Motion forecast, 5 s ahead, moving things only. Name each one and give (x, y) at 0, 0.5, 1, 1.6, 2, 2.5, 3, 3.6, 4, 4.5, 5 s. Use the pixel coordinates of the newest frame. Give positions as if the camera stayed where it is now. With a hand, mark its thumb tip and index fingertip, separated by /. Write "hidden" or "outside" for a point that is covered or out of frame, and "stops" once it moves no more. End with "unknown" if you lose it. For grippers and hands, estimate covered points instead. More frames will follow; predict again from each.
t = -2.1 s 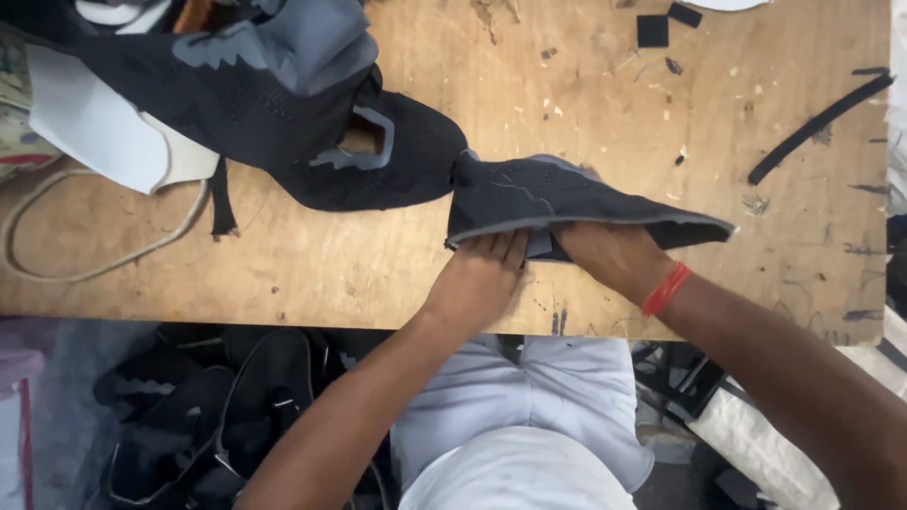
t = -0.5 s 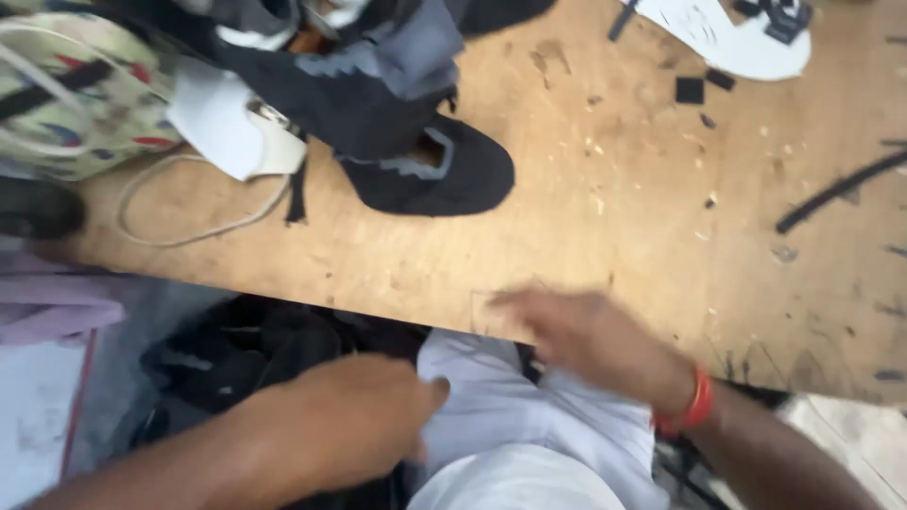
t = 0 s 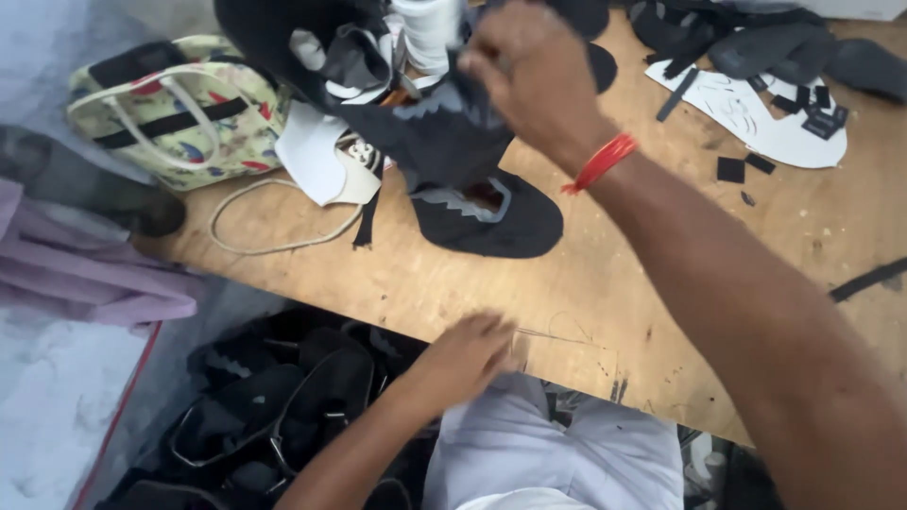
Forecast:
black and grey shoe upper: (446, 127) (790, 330) (672, 362) (580, 225) (604, 252) (614, 258) (616, 273) (620, 228) (609, 254) (611, 277) (649, 258)
left hand: (508, 358)/(514, 322) (561, 345)/(571, 319) (609, 363)/(638, 337) (571, 289)/(579, 256) (588, 317)/(578, 294) (591, 286)/(606, 264) (606, 309)/(619, 276) (619, 298)/(611, 263) (615, 294)/(609, 264) (615, 303)/(624, 269) (637, 302)/(634, 301)
right hand: (472, 56)/(490, 50) (901, 271)/(906, 270) (887, 291)/(768, 270) (701, 343)/(715, 312) (620, 278)/(613, 261) (625, 285)/(627, 274) (632, 301)/(634, 296) (606, 238)/(610, 220) (608, 268)/(603, 250) (613, 295)/(610, 257) (609, 305)/(610, 278)

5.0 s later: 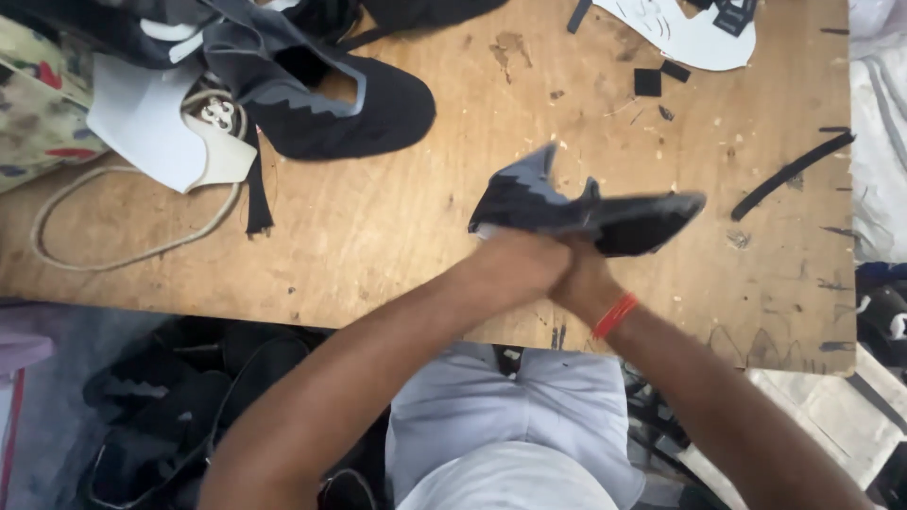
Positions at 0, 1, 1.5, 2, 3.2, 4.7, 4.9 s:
black and grey shoe upper: (567, 213) (499, 221) (521, 208) (520, 253) (444, 227) (466, 220) (476, 218)
left hand: (561, 262)/(559, 260) (491, 275)/(497, 243) (516, 232)/(512, 225) (509, 297)/(521, 268) (503, 205)/(506, 200) (491, 226)/(493, 198) (500, 215)/(504, 199)
right hand: (535, 267)/(533, 238) (520, 269)/(510, 250) (539, 254)/(526, 221) (551, 274)/(540, 248) (490, 264)/(488, 260) (523, 242)/(507, 225) (525, 248)/(517, 237)

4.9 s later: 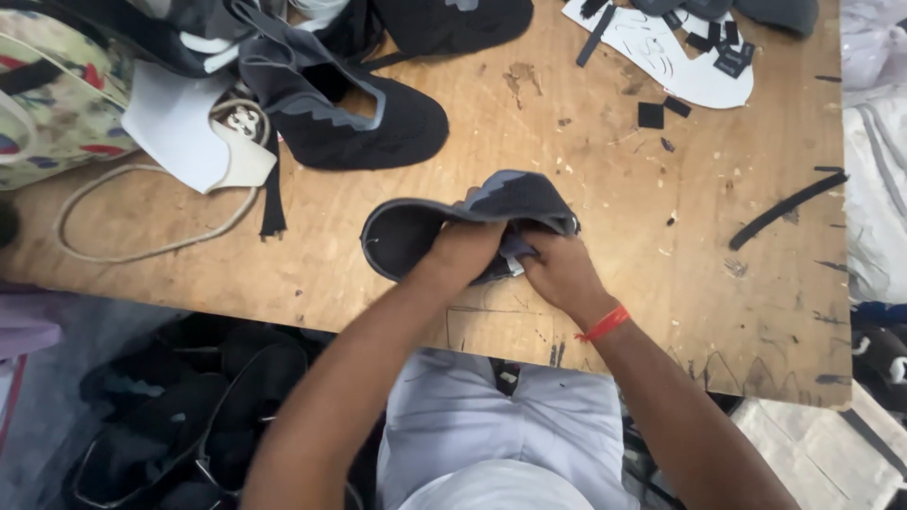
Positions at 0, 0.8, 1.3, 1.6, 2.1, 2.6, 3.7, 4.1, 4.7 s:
black and grey shoe upper: (475, 220) (474, 220) (480, 259) (478, 244) (465, 240) (440, 207) (513, 227) (516, 226) (522, 235)
left hand: (499, 217)/(503, 201) (493, 234)/(494, 231) (485, 285)/(479, 237) (471, 272)/(475, 229) (487, 318)/(480, 293) (487, 264)/(464, 219) (468, 250)/(462, 225) (468, 263)/(476, 236) (495, 301)/(484, 260)
right hand: (523, 252)/(515, 241) (517, 265)/(511, 245) (491, 318)/(499, 275) (481, 312)/(489, 261) (480, 290)/(469, 260) (512, 219)/(505, 210) (493, 233)/(498, 197) (506, 218)/(503, 200) (527, 253)/(510, 230)

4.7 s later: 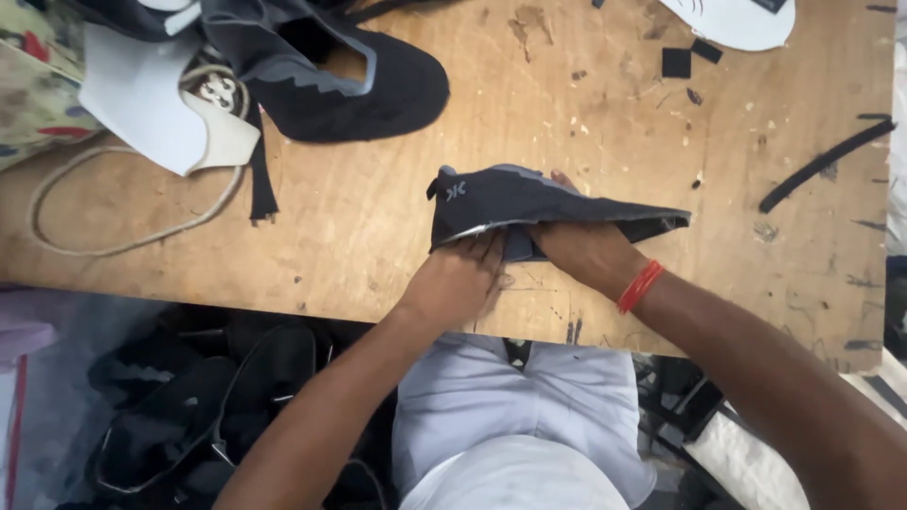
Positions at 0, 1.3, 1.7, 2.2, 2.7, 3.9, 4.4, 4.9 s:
black and grey shoe upper: hidden (506, 54) (506, 54) (527, 67) (610, 350) (528, 198) (505, 169) (557, 147)
left hand: (508, 280)/(495, 236) (545, 295)/(571, 251) (410, 391)/(413, 365) (530, 147)/(511, 135) (504, 243)/(525, 171) (553, 310)/(568, 296) (518, 219)/(519, 171) (519, 204)/(525, 193)
right hand: (541, 226)/(523, 201) (480, 266)/(477, 218) (546, 351)/(529, 344) (580, 279)/(592, 255) (615, 295)/(614, 250) (596, 214)/(577, 170) (524, 217)/(517, 205) (559, 199)/(555, 163)

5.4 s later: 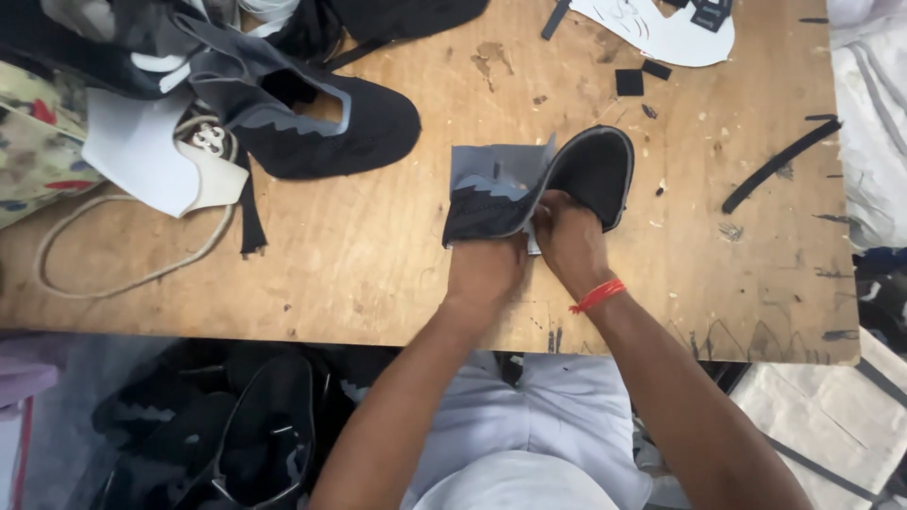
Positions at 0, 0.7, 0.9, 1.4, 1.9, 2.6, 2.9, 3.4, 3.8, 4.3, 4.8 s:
black and grey shoe upper: (536, 184) (535, 154) (544, 153) (526, 230) (550, 210) (528, 228) (515, 205) (507, 190) (525, 254) (531, 215) (534, 216)
left hand: (522, 240)/(525, 205) (536, 241)/(521, 199) (534, 241)/(522, 202) (531, 237)/(530, 206) (540, 252)/(542, 204) (490, 271)/(497, 251) (496, 265)/(502, 227) (496, 226)/(501, 215) (501, 236)/(519, 209) (496, 297)/(496, 299) (497, 276)/(498, 265)
right hand: (541, 211)/(537, 201) (515, 166)/(516, 152) (526, 185)/(527, 177) (530, 239)/(518, 203) (534, 239)/(530, 227) (527, 253)/(529, 208) (531, 256)/(514, 220) (531, 252)/(516, 214) (547, 257)/(518, 223) (540, 231)/(524, 218) (488, 260)/(480, 222)

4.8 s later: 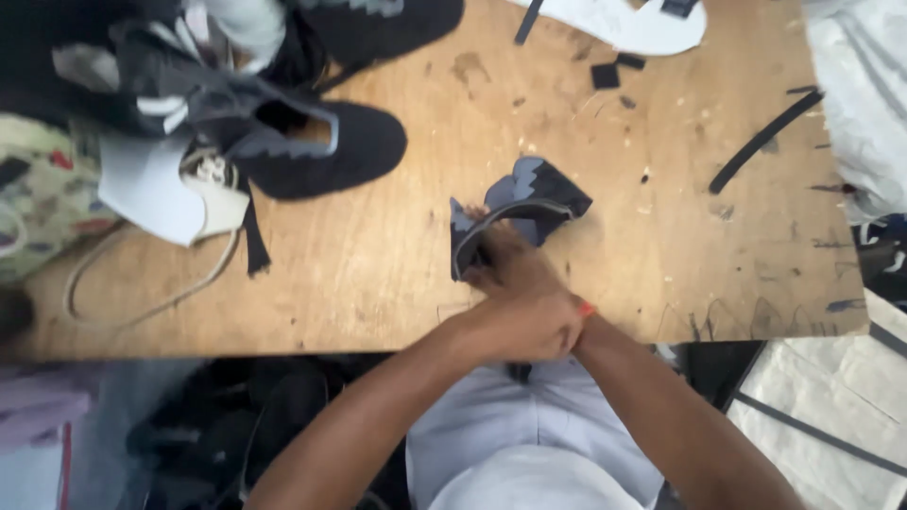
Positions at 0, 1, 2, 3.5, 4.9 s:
black and grey shoe upper: (516, 215) (460, 232) (473, 232) (489, 226) (503, 214)
left hand: (495, 277)/(497, 267) (476, 239)/(485, 203) (495, 230)/(500, 207) (488, 263)/(459, 215) (461, 263)/(463, 244)
right hand: (481, 262)/(471, 226) (509, 249)/(493, 229) (518, 265)/(511, 251) (504, 316)/(504, 318) (486, 220)/(473, 201)

